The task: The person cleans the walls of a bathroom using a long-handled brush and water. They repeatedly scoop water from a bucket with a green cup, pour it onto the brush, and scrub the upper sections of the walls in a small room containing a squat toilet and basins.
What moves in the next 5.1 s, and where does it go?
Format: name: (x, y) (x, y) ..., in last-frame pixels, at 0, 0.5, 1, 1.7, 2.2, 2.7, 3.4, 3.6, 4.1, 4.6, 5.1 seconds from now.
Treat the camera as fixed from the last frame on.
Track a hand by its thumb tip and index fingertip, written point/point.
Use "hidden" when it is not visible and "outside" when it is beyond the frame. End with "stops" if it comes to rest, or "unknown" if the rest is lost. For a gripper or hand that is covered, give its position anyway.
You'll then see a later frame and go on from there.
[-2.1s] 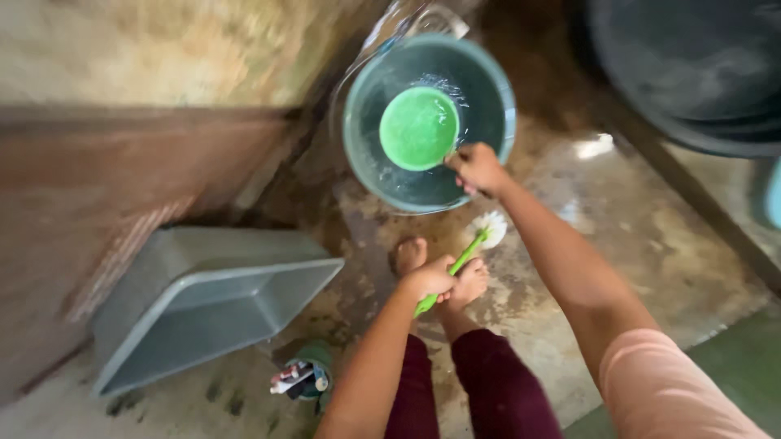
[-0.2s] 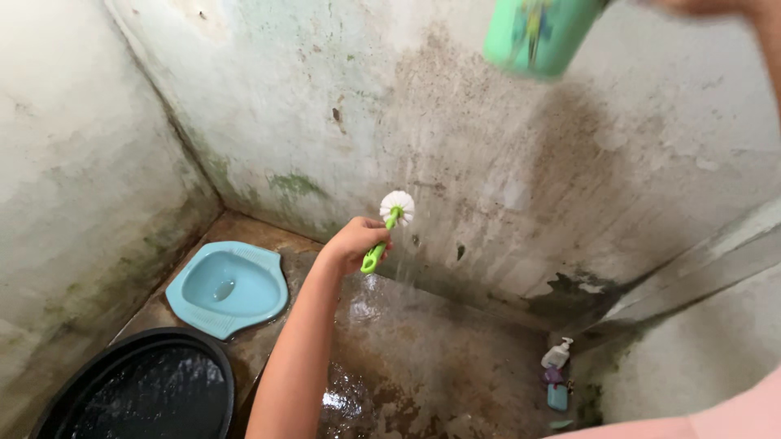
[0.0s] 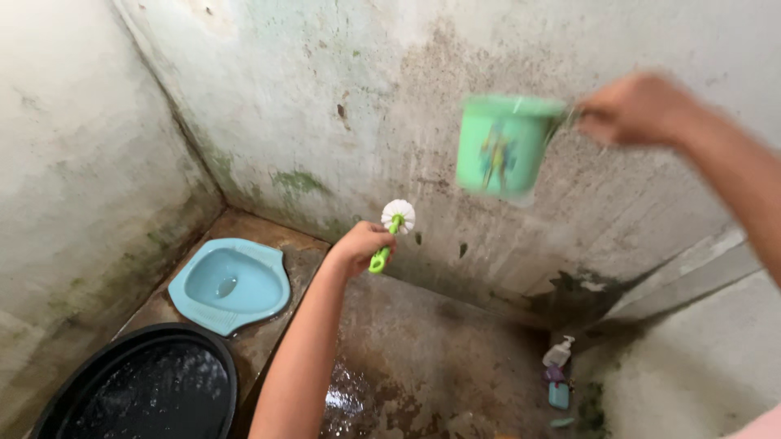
green plastic water dipper: (506, 146) outside outside outside (586, 27) (363, 229) outside outside outside outside (425, 317)
green toilet brush with white bristles: (390, 234) (361, 224) (378, 233) (403, 239) (431, 247) (373, 333) outside outside outside outside (349, 389)
left hand: (395, 244)/(397, 245) (367, 229)/(369, 232) (382, 243)/(384, 243) (405, 249)/(408, 243) (433, 259)/(436, 251) (378, 348)/(380, 340) outside outside outside outside (355, 408)/(359, 398)
right hand: (587, 130)/(582, 127) outside outside (665, 41)/(656, 28) (672, 37)/(687, 43) (420, 244)/(417, 224) outside outside outside outside/(316, 429) (491, 328)/(476, 307)

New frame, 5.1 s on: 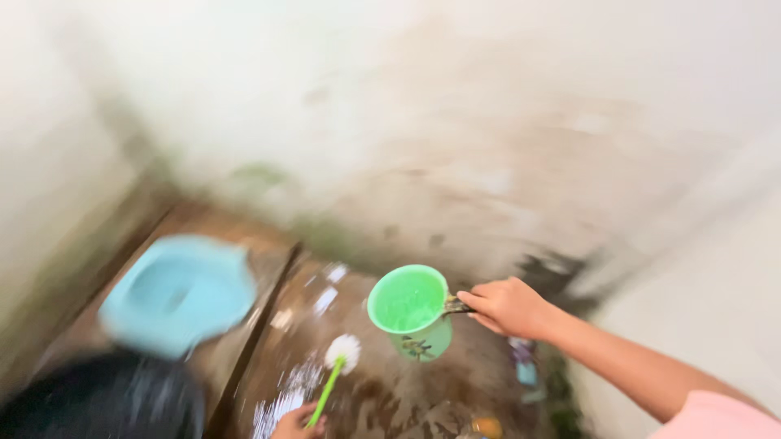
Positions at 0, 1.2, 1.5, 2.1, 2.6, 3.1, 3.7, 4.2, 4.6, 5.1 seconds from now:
green plastic water dipper: (411, 311) (780, 140) (695, 340) outside (695, 268) (666, 268) (594, 224) (363, 245) (220, 435) outside
green toilet brush with white bristles: (327, 390) (468, 257) (447, 270) (456, 266) (441, 292) (446, 296) (442, 296) (334, 353) outside outside
left hand: (336, 408)/(338, 398) (444, 267)/(461, 257) (429, 280)/(440, 269) (440, 283)/(450, 270) (428, 306)/(438, 296) (435, 309)/(443, 298) (434, 313)/(441, 302) (335, 373)/(335, 358) outside outside
right hand: (478, 317)/(463, 297) outside outside outside outside (775, 254)/(764, 252) (675, 224)/(689, 216) (409, 248)/(412, 232) (275, 389)/(256, 387) outside

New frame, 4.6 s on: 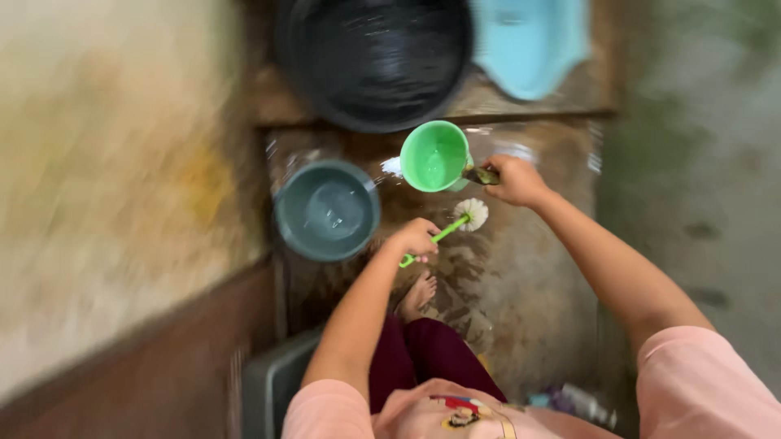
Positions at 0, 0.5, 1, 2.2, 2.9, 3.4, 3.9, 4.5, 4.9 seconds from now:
green plastic water dipper: (436, 156) (338, 212) (412, 55) (350, 121) (412, 47) (387, 77) (358, 124) (393, 52) (383, 78)
green toilet brush with white bristles: (444, 233) (412, 254) (424, 236) (413, 210) stops
left hand: (436, 251)/(441, 235) (411, 272)/(412, 263) (420, 257)/(423, 245) (415, 229)/(413, 218) stops
right hand: (489, 188)/(484, 168) (360, 211)/(364, 205) (431, 100)/(440, 91) (400, 156)/(408, 152) (434, 95)/(435, 75) (426, 104)/(429, 106) (407, 162)/(413, 157) (423, 90)/(425, 81) (404, 97)/(405, 98)

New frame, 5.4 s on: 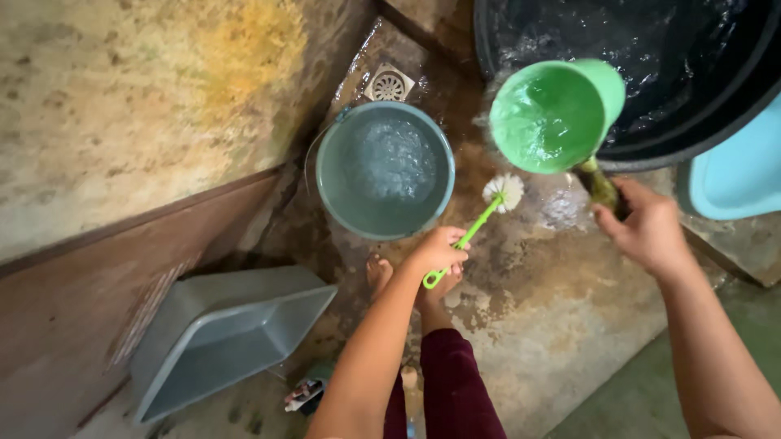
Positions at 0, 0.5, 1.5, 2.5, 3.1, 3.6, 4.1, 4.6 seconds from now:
green plastic water dipper: (555, 115) (476, 144) (555, 47) (472, 135) (574, 73) (552, 83) (465, 137) (626, 44)
green toilet brush with white bristles: (472, 229) (472, 237) (471, 238) (463, 239) (461, 227) (476, 235) (466, 247) (470, 236)
left hand: (463, 256)/(467, 235) (465, 261)/(468, 243) (465, 265)/(464, 245) (457, 263)/(459, 243) (453, 254)/(453, 233) (468, 262)/(471, 240) (461, 270)/(462, 250) (462, 264)/(464, 243)
right hand: (596, 209)/(605, 180) (530, 234)/(526, 231) (564, 103)/(559, 112) (520, 212)/(519, 207) (567, 104)/(571, 112) (578, 153)/(577, 167) (492, 209)/(503, 209) (625, 121)/(634, 100)

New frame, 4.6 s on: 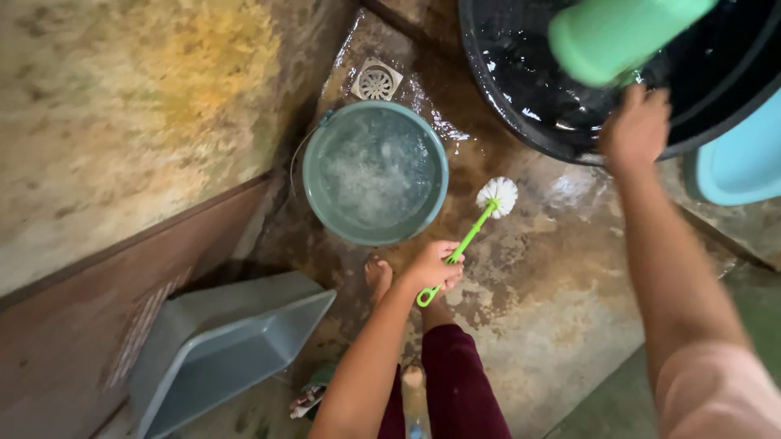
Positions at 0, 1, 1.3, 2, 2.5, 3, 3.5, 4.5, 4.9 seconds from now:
green plastic water dipper: (622, 34) (502, 113) (404, 183) (393, 203) (397, 209) stops
green toilet brush with white bristles: (467, 239) (464, 254) (444, 271) (437, 278) (486, 298) (610, 313) (744, 220) outside outside
left hand: (460, 269)/(461, 246) (454, 282)/(457, 258) (438, 293)/(443, 272) (428, 303)/(434, 280) (471, 318)/(478, 301) (591, 332)/(593, 321) (705, 234)/(718, 220) (779, 319)/(766, 307) outside
right hand: (626, 113)/(635, 90) (540, 194)/(543, 182) (447, 221)/(454, 208) (434, 221)/(434, 211) (540, 244)/(546, 232) outside outside outside outside

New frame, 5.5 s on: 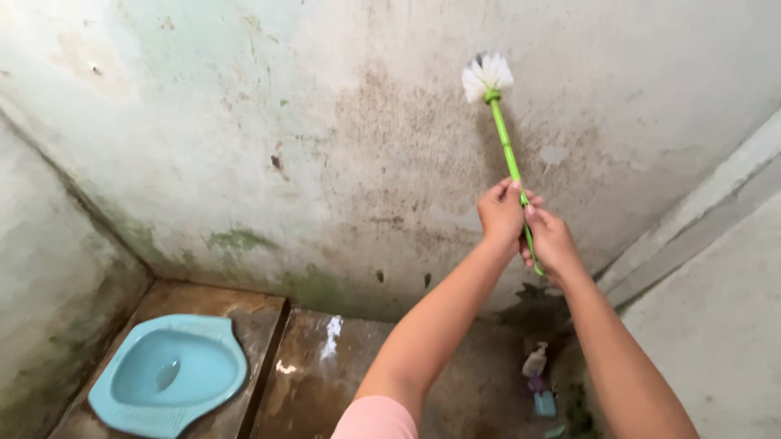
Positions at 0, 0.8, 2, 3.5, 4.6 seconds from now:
green toilet brush with white bristles: (510, 161) (477, 116) (510, 150) (577, 17) (602, 67)
left hand: (518, 185)/(521, 183) (484, 133)/(486, 143) (520, 160)/(517, 167) outside (610, 104)/(606, 99)
right hand: (531, 209)/(518, 226) (486, 149)/(482, 137) (522, 172)/(508, 172) outside (618, 59)/(603, 79)

